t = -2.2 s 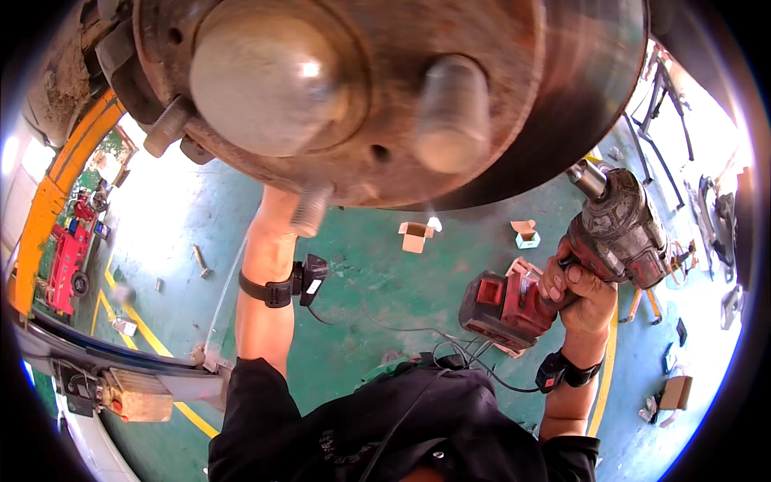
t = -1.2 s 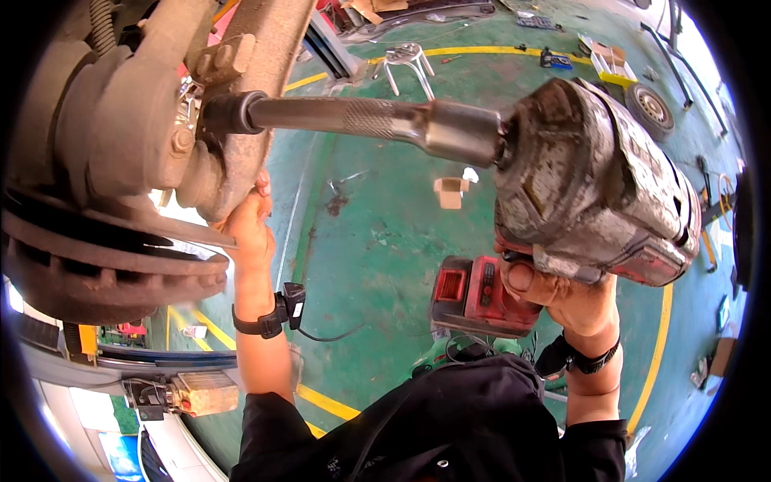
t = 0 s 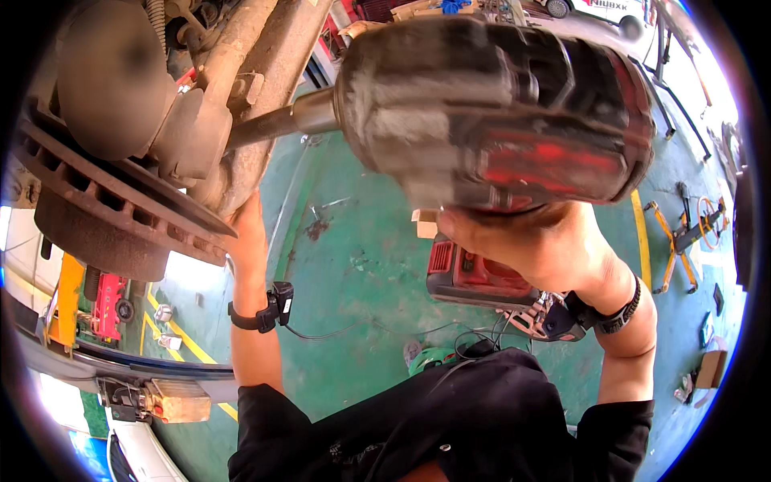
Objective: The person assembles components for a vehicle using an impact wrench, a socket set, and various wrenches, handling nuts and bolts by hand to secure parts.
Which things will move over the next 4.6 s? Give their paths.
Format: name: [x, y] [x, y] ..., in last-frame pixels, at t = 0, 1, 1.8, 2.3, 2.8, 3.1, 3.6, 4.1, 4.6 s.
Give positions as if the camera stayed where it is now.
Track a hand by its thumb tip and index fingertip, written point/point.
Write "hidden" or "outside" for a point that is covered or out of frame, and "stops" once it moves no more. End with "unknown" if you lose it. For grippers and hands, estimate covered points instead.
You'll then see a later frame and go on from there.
red and grey cordless impact wrench: [488, 151] [507, 171] [535, 233] [524, 282] [483, 316] [506, 308] [555, 311] [572, 328] [532, 306]
offset box-end wrench: hidden hidden [268, 218] [379, 246] [404, 282] [403, 273] [403, 277] [406, 266] [385, 233]
left hand: [249, 185]/[242, 185] [261, 182]/[257, 185] [259, 191]/[297, 186] [396, 247]/[410, 248] [417, 293]/[427, 290] [414, 285]/[424, 285] [427, 282]/[437, 283] [433, 281]/[440, 279] [417, 255]/[418, 245]
right hand: [444, 239]/[444, 211] [469, 233]/[463, 209] [507, 271]/[504, 247] [515, 312]/[525, 285] [508, 332]/[513, 324] [507, 346]/[521, 325] [538, 354]/[554, 319] [548, 361]/[566, 333] [508, 330]/[515, 316]

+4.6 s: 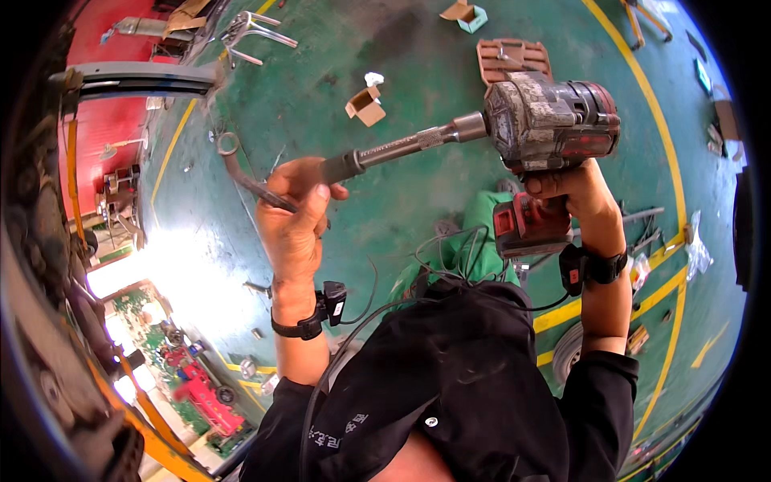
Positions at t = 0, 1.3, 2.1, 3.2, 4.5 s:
red and grey cordless impact wrench: [545, 139] [501, 119] [467, 144] [478, 143] [477, 165]
offset box-end wrench: [265, 194] [326, 110] [366, 181] [434, 156] hidden
left hand: [327, 183]/[322, 166] [338, 109]/[339, 113] [367, 166]/[373, 168] [436, 150]/[437, 152] [419, 116]/[423, 127]
right hand: [530, 188]/[525, 159] [467, 106]/[468, 117] [456, 123]/[458, 126] [488, 144]/[485, 144] [675, 269]/[672, 267]

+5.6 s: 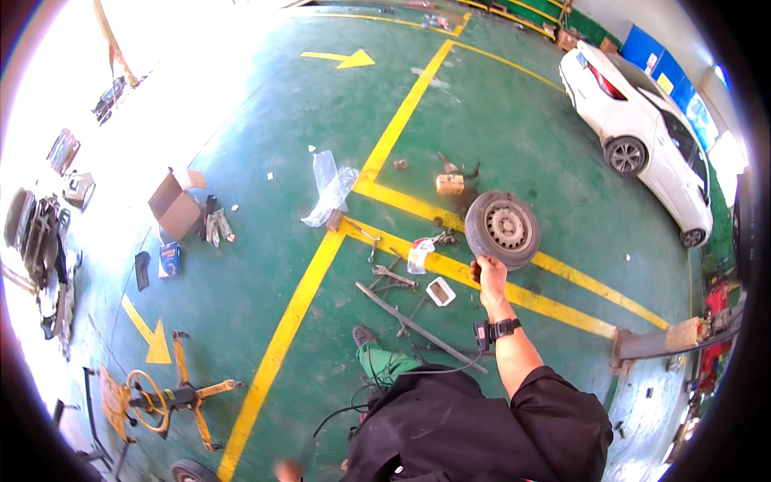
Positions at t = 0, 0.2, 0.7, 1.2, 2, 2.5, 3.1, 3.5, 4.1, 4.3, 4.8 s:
left hand: [280, 461]/[287, 459] [267, 448]/[269, 446] [210, 324]/[211, 331] [319, 229]/[320, 229] [388, 325]/[383, 323] [409, 404]/[401, 402] [407, 407]/[398, 407] [379, 384]/[375, 384] [359, 311]/[358, 317] [411, 308]/[410, 314] [463, 323]/[460, 328]
right hand: [480, 258]/[477, 259] [487, 247]/[484, 251] [512, 338]/[509, 339] outside/[345, 479] [168, 406]/[169, 405] [159, 380]/[161, 377] [171, 418]/[167, 419] outside outside outside outside

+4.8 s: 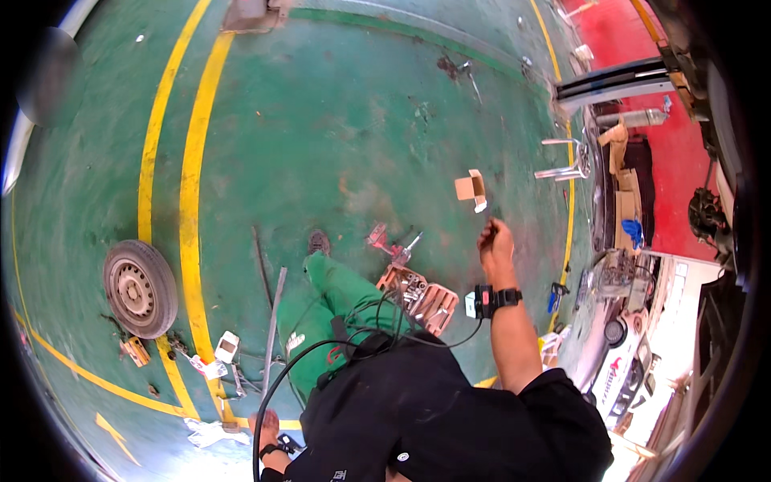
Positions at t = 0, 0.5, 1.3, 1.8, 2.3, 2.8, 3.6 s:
dark-handled ratchet wrench: [460, 69] [460, 69] [460, 69] [460, 69] [472, 75] [465, 51] [471, 48]
left hand: [255, 412]/[260, 411] [191, 237]/[199, 240] outside outside outside outside outside
right hand: [494, 221]/[491, 223] [468, 115]/[465, 118] [474, 74]/[471, 75] [462, 66]/[460, 67] [465, 87]/[470, 94] [466, 66]/[460, 67] [459, 65]/[456, 59]

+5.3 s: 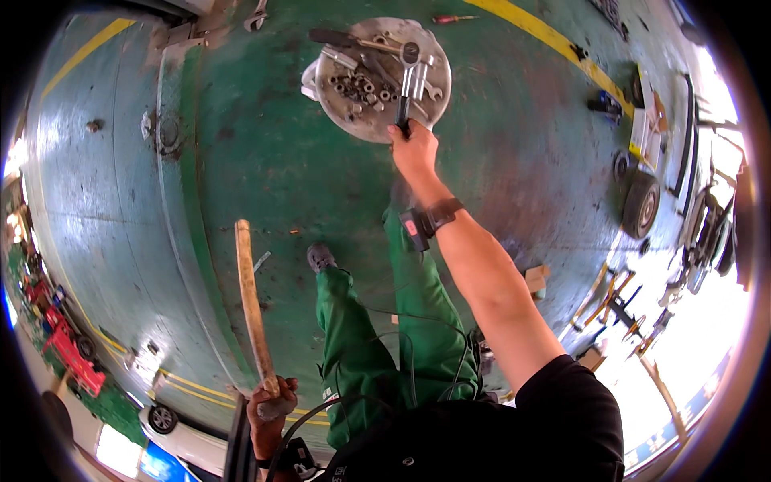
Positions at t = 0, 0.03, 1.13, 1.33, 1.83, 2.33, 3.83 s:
wooden-handled hammer: [255, 325] [258, 325] [268, 276] [265, 271] [289, 243] [383, 245] [519, 230]
dark-handled ratchet wrench: [406, 88] [401, 81] [396, 49] stops
black-handled screwdriver: [377, 67] [377, 67] [376, 65] [379, 66] [468, 163] [495, 150] [366, 69]
left hand: [262, 394]/[281, 384] [269, 395]/[288, 385] [270, 352]/[292, 348] [265, 349]/[287, 345] [274, 344]/[289, 335] [300, 305]/[308, 292] [378, 79]/[371, 60]
right hand: [392, 127]/[400, 133] [394, 122]/[404, 126] [386, 82]/[396, 72] [390, 82]/[402, 72] [462, 173]/[468, 162] [494, 207]/[496, 179] [525, 262]/[534, 256]

